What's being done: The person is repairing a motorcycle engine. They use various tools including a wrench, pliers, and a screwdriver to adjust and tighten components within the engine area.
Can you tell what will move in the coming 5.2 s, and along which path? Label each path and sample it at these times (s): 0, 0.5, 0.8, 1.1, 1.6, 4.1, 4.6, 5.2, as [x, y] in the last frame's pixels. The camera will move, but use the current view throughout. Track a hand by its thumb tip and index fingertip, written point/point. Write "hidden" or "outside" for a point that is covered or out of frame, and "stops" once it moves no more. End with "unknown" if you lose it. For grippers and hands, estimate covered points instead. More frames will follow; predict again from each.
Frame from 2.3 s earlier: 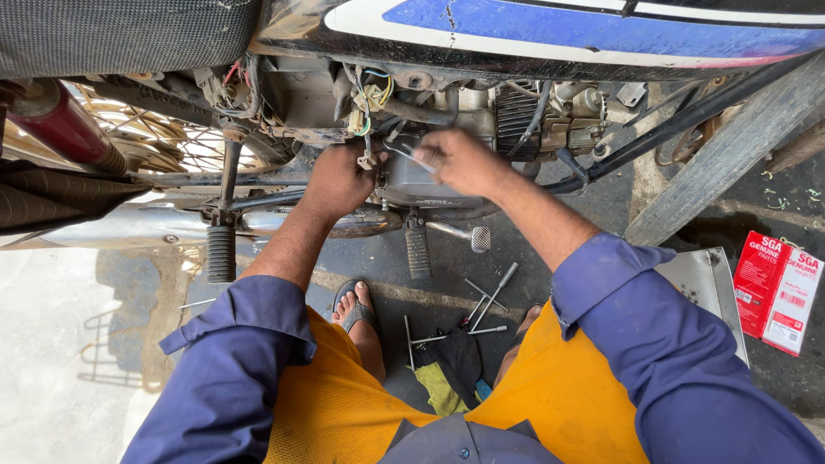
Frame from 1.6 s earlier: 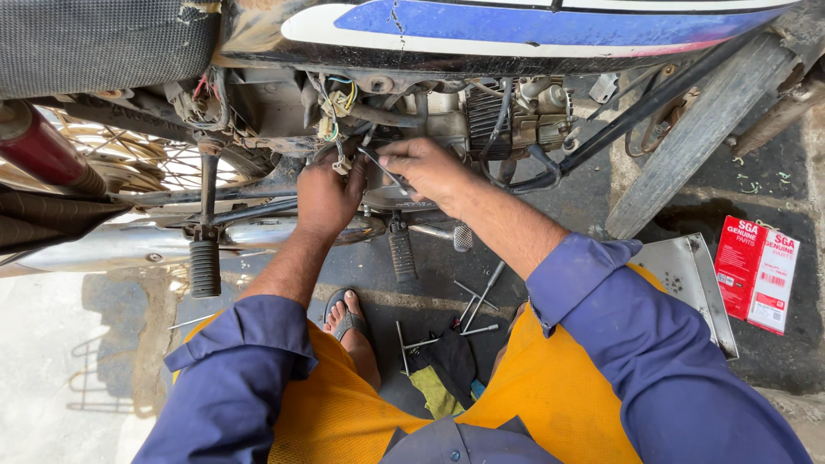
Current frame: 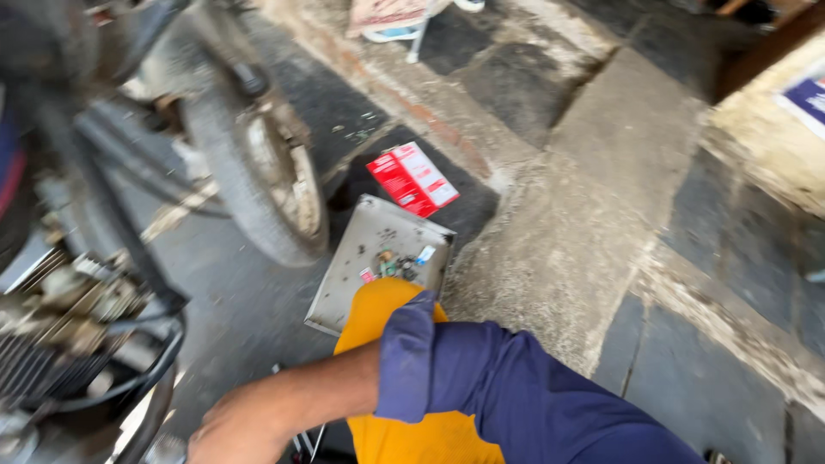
silver open-end wrench: hidden hidden hidden [178, 257] [178, 285] [263, 182] [236, 199] [220, 217]
right hand: outside [266, 417]/[236, 411] [278, 430]/[207, 434] [223, 292]/[231, 303] [156, 308]/[196, 331] [256, 170]/[230, 200] [226, 195]/[206, 225] [208, 213]/[197, 246]

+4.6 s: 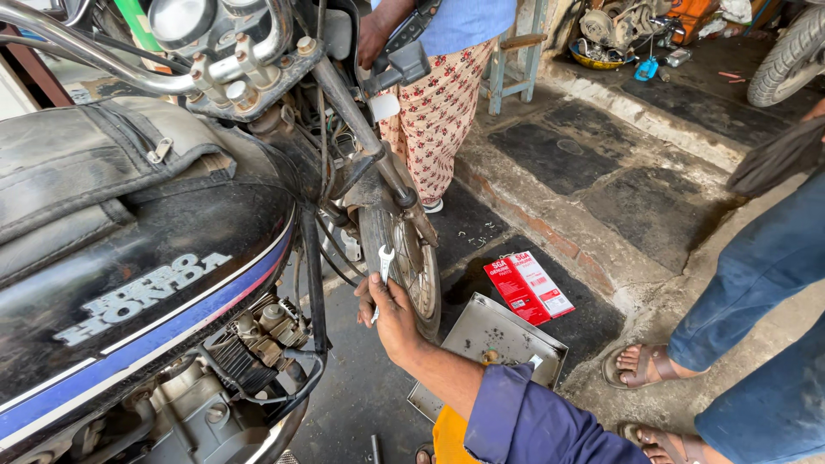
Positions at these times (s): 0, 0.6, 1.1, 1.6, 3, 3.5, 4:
silver open-end wrench: [382, 281] [369, 292] [324, 385] [313, 394] [346, 416] hidden hidden
right hand: [377, 277]/[359, 296] [363, 288]/[350, 310] [315, 395]/[318, 405] [306, 407]/[312, 420] [321, 452]/outside [276, 328]/[274, 319] [271, 320]/[270, 334]

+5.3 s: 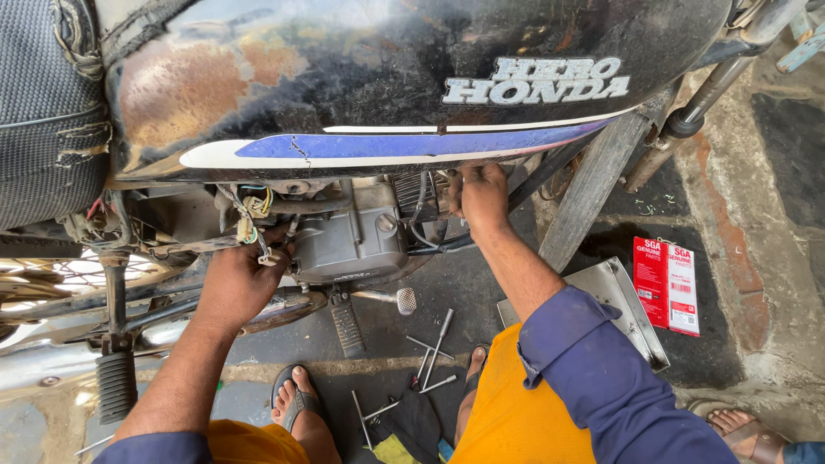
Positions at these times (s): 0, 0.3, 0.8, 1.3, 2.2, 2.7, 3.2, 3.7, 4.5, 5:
silver open-end wrench: hidden hidden hidden hidden hidden [405, 307] [416, 296] [449, 259] [450, 258] [456, 263]
left hand: [287, 257]/[285, 233] [289, 252]/[286, 229] [286, 260]/[284, 230] [286, 259]/[283, 233] [285, 248]/[285, 233] [287, 250]/[281, 236] [287, 249]/[275, 245] [296, 241]/[288, 230] [292, 241]/[286, 237] [299, 238]/[287, 234]
right hand: [466, 162]/[461, 172] [467, 160]/[458, 174] [467, 164]/[459, 167] [464, 157]/[470, 146] [456, 154]/[462, 138] [417, 300]/[391, 291] [412, 272]/[388, 260] [453, 242]/[431, 240] [447, 247]/[437, 248] [451, 252]/[438, 253]

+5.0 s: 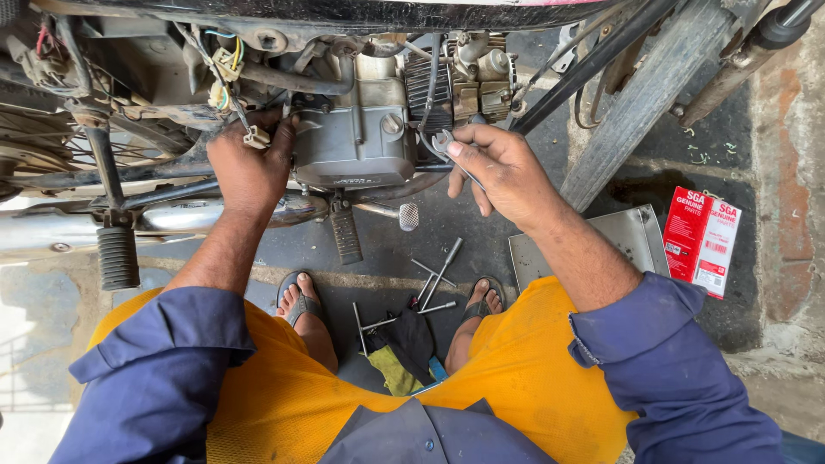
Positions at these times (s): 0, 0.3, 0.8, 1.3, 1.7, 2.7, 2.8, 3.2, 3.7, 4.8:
silver open-end wrench: [459, 161] [451, 163] [431, 199] [428, 211] [537, 175] [472, 246] [468, 252] [450, 271] [431, 287] [434, 366]
left hand: [291, 119]/[280, 114] [283, 146]/[274, 127] [278, 152]/[258, 160] [272, 154]/[266, 151] [269, 162]/[253, 155] [276, 158]/[257, 166] [274, 159]/[258, 163] [257, 156]/[253, 154] [264, 154]/[265, 130] [251, 159]/[252, 153]
right hand: [454, 146]/[441, 149] [454, 166]/[443, 166] [430, 204]/[423, 193] [432, 218]/[430, 205] [501, 202]/[495, 186] unknown

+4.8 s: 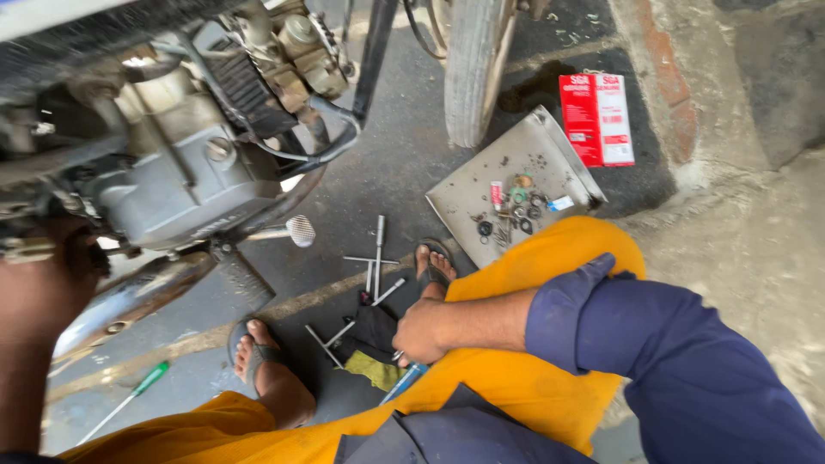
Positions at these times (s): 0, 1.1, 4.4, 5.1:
silver open-end wrench: [398, 356] [389, 321] hidden [312, 292]
left hand: [90, 243]/[89, 235] [91, 217]/[90, 236] unknown
right hand: [405, 369]/[419, 352] [387, 343]/[395, 326] outside [596, 161]/[568, 154]

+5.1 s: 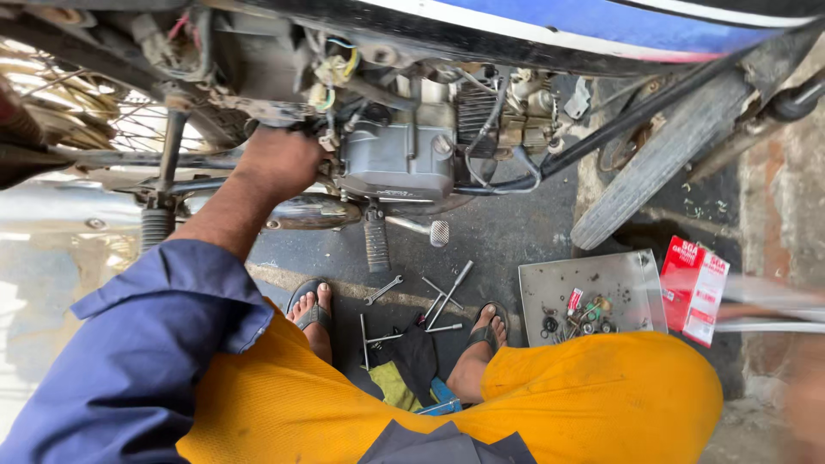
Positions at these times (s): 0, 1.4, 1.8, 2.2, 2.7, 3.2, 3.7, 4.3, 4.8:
pliers with one pink handle: [763, 313] [329, 212] [333, 212] [336, 212] [363, 302] [392, 348] [388, 383] [389, 381] [380, 385]
left hand: [301, 163]/[299, 167] [308, 149]/[320, 137] [309, 150]/[320, 135] [307, 151]/[321, 138] [305, 166]/[313, 139] [318, 171]/[308, 147] [330, 178]/[321, 188] [324, 174]/[328, 188] [328, 176]/[325, 174]
right hand: [743, 302]/[707, 289] [323, 208]/[316, 211] [327, 222]/[317, 210] [342, 242]/[322, 213] [397, 335]/[363, 304] [420, 375]/[400, 370] [427, 410]/[405, 398] [428, 407]/[401, 377] [419, 406]/[393, 379]

